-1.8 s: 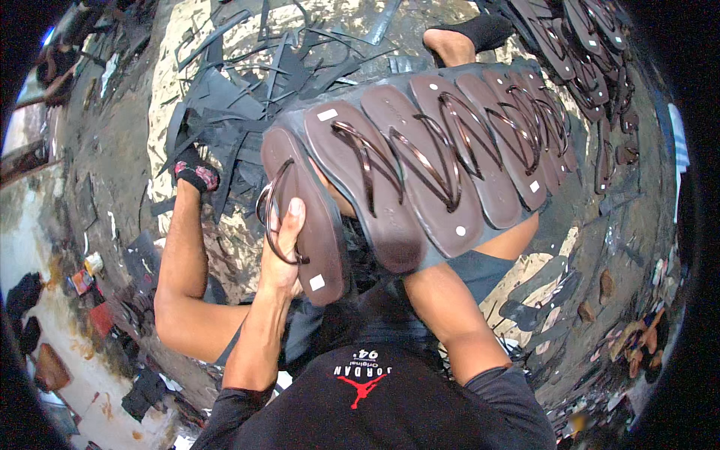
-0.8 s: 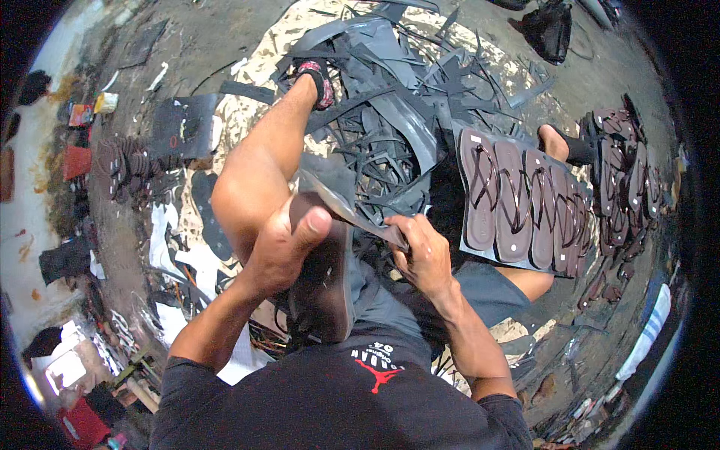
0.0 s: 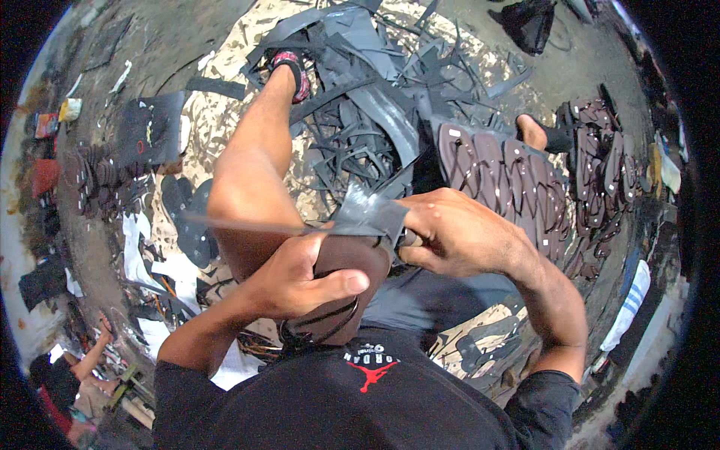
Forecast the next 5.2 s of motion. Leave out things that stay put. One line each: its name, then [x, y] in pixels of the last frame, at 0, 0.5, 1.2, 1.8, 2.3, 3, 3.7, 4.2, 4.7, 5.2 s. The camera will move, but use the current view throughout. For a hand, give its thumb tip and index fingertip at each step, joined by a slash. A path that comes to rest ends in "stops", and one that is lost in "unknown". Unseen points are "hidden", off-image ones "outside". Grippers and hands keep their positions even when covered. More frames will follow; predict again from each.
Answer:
long knife with wooden handle: [295, 229] [302, 193] [315, 140] [372, 243] [274, 85] [361, 264] [258, 193] [289, 231] [302, 267] [343, 241]
brown flip-flop with square sticker: [338, 292] [276, 177] [290, 198] [284, 166] [280, 160] [299, 275] [304, 282] [309, 294] [345, 303] [328, 159]
left hand: [357, 277]/[368, 249] [320, 150]/[337, 127] [310, 214]/[323, 180] [284, 181]/[283, 159] [298, 184]/[294, 156] [252, 196]/[269, 189] [271, 221]/[268, 195] [323, 269]/[317, 240] [374, 310]/[371, 280] [216, 232]/[294, 159]
right hand: [407, 245]/[400, 226] [384, 194]/[397, 171] [359, 197]/[358, 171] [371, 251]/[372, 227] [295, 125]/[300, 101] [348, 272]/[352, 249] [316, 231]/[313, 205] [381, 250]/[364, 225] [409, 267]/[371, 239] [426, 224]/[440, 170]

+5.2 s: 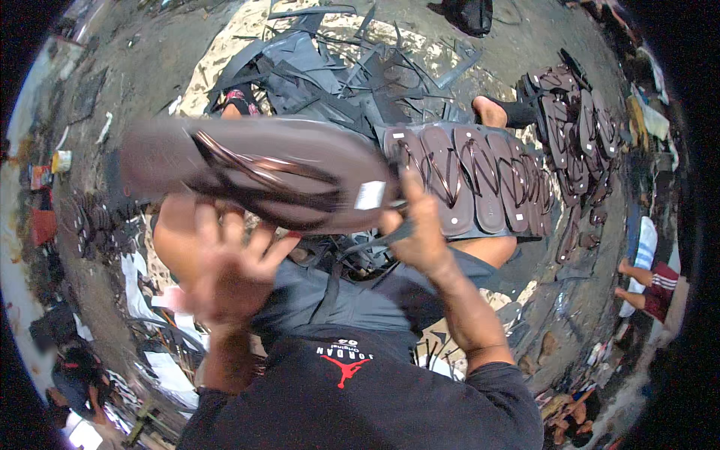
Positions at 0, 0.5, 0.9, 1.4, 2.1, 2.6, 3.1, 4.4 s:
long knife with wooden handle: [299, 248] [330, 227] [428, 226] [525, 225] hidden hidden [347, 115] [259, 248]
grey rubber sheet of brown flip-flops: [472, 180] [472, 180] [472, 180] [474, 188] [458, 184] [453, 178] [472, 170] [472, 170]
brown flip-flop with square sticker: [264, 174] [242, 204] [263, 191] hidden hidden hidden hidden hidden
brown flip-flop with square sticker: [405, 157] [405, 157] [405, 157] [405, 176] [404, 167] [391, 162] [313, 172] [267, 282]
left hand: [176, 245]/[235, 179] [243, 218]/[259, 195] [258, 201]/[279, 191] [422, 197]/[404, 187] [411, 169]/[410, 172] [395, 161]/[393, 168] [320, 232]/[306, 201] [274, 266]/[277, 243]
right hand: [369, 218]/[366, 164] [335, 237]/[325, 213] [309, 191]/[305, 205] [502, 237]/[504, 225] [413, 240]/[416, 236] [397, 157]/[400, 150] [337, 134]/[326, 142] [341, 246]/[326, 224]

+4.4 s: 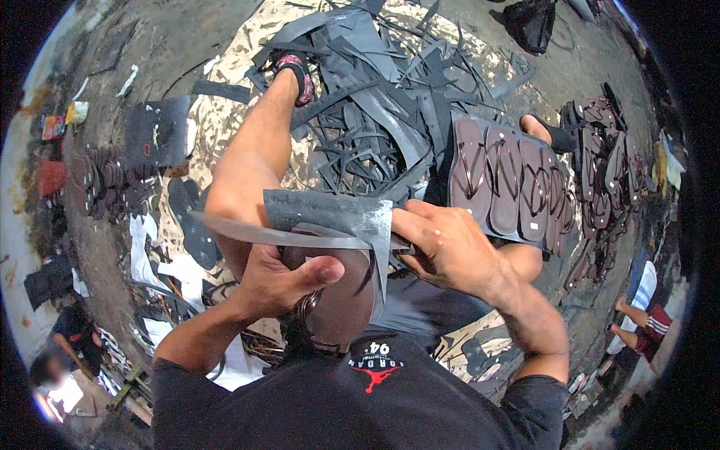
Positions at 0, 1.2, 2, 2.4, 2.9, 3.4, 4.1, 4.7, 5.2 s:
long knife with wooden handle: [309, 240] [410, 261] [250, 117] [345, 28] [379, 246] [294, 224] [309, 241] [393, 233] [372, 136]
brown flip-flop with square sticker: [335, 290] [312, 201] [300, 195] [304, 192] [335, 293] [322, 292] [349, 299] [334, 191] [353, 180]
left hand: [335, 268]/[336, 240] [309, 211]/[329, 198] [298, 230]/[322, 211] [326, 242]/[317, 223] [309, 205]/[326, 208] [324, 254]/[331, 235] [380, 276]/[372, 259] [333, 184]/[338, 172] [339, 188]/[340, 189]
right hand: [400, 251]/[390, 226] [401, 266]/[404, 243] [294, 149]/[298, 135] [335, 80]/[342, 78] [374, 248]/[376, 228] [373, 242]/[362, 216] [393, 241]/[373, 226] [385, 242]/[393, 218] [357, 181]/[352, 177]

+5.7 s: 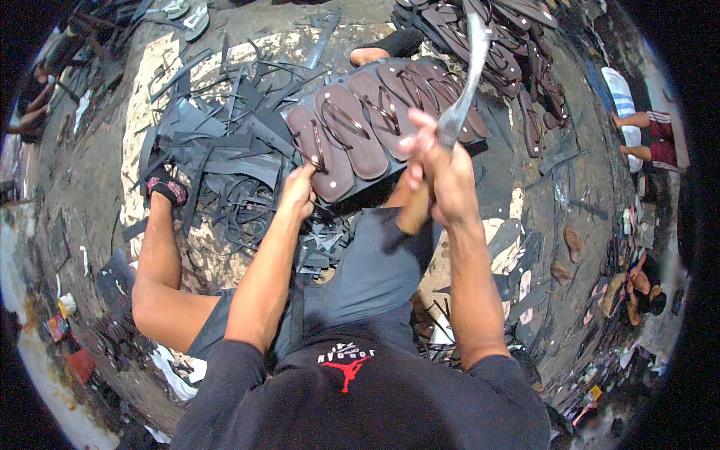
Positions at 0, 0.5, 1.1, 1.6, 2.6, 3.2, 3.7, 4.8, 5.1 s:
long knife with wooden handle: [456, 112] [377, 224] hidden hidden [224, 267] [190, 310] hidden [192, 268] [155, 246]
grey rubber sheet of brown flip-flops: [382, 124] [373, 125] [366, 135] [345, 141] [393, 115] stops
brown flip-flop with round sticker: [318, 154] [306, 153] [289, 153] [256, 165] [188, 339] [216, 332] [270, 276] [157, 271] [153, 268]
left hand: [306, 158]/[315, 160] [294, 130]/[307, 138] [281, 139]/[289, 145] [249, 158]/[260, 163] [170, 297]/[191, 281] [215, 313]/[225, 296] [118, 351]/[160, 282] [180, 275]/[187, 259] [179, 273]/[181, 255]
right hand: [415, 140]/[407, 125] [378, 253]/[391, 238] [332, 195]/[322, 172] [287, 157]/[291, 147] [269, 266]/[246, 255] [233, 276]/[212, 265] [278, 200]/[255, 177] [249, 271]/[230, 255] [190, 246]/[184, 233]

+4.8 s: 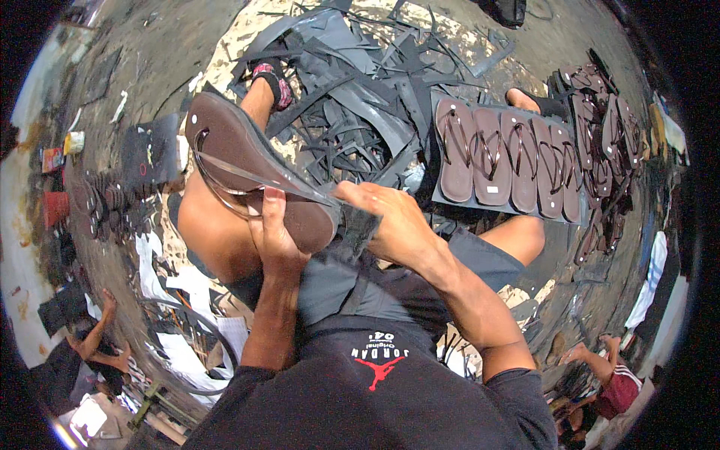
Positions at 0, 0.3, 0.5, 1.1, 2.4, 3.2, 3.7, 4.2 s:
long knife with wooden handle: [281, 187] [247, 137] [227, 112] [303, 112] [309, 223] [295, 218] [435, 147] [507, 148]
brown flip-flop with round sticker: [259, 172] [266, 169] [253, 167] [300, 229] [317, 286] [347, 280] [399, 291] [404, 245]
left hand: [265, 188]/[278, 173] [273, 187]/[279, 166] [258, 182]/[273, 160] [229, 191]/[253, 147] [328, 269]/[322, 238] [368, 268]/[368, 247] [429, 259]/[416, 232] [433, 256]/[408, 208]
right hand: [349, 226]/[339, 199] [293, 162]/[295, 144] [265, 141]/[268, 124] [310, 203]/[318, 172] [392, 233]/[382, 211] [377, 224]/[348, 197] [441, 229]/[428, 208] [490, 207]/[473, 188]

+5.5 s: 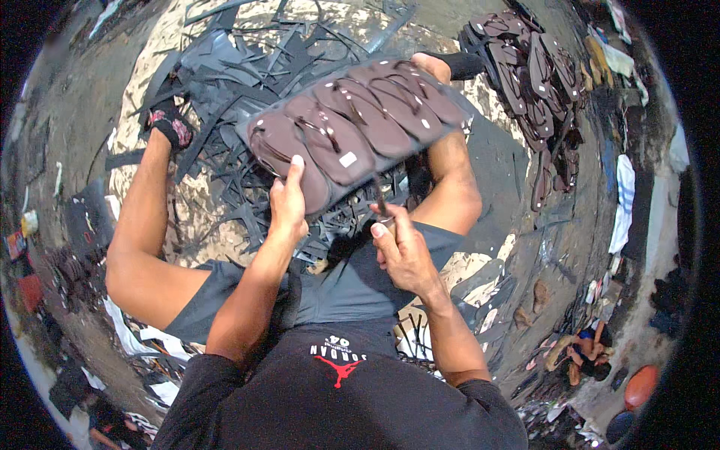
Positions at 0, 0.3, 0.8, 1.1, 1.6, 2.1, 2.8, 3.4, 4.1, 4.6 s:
long knife with wooden handle: [380, 202] [369, 222] [326, 186] [293, 161] [226, 112] [267, 259] [237, 254] [195, 272] [318, 240] [214, 228]
grey rubber sheet of brown flip-flops: [360, 124] [358, 117] [348, 126] [345, 127] [351, 116] stops
brown flip-flop with round sticker: [287, 161] [285, 153] [277, 153] [267, 148] [196, 205] [192, 309] [211, 313] [234, 315] [183, 232] [191, 240]
left hand: [302, 156]/[302, 158] [293, 144]/[309, 150] [283, 154]/[301, 156] [267, 159]/[290, 169] [206, 245]/[212, 231] [135, 254]/[160, 234] [206, 284]/[216, 270] [247, 282]/[262, 249] [178, 241]/[198, 210] [195, 262]/[212, 242]
right hand: [377, 229]/[380, 212] [371, 243]/[381, 225] [314, 159]/[315, 138] [292, 110]/[299, 103] [215, 152]/[215, 159] [266, 271]/[257, 245] [295, 244]/[268, 225] [272, 244]/[243, 227] [316, 251]/[301, 227] [264, 257]/[252, 229]

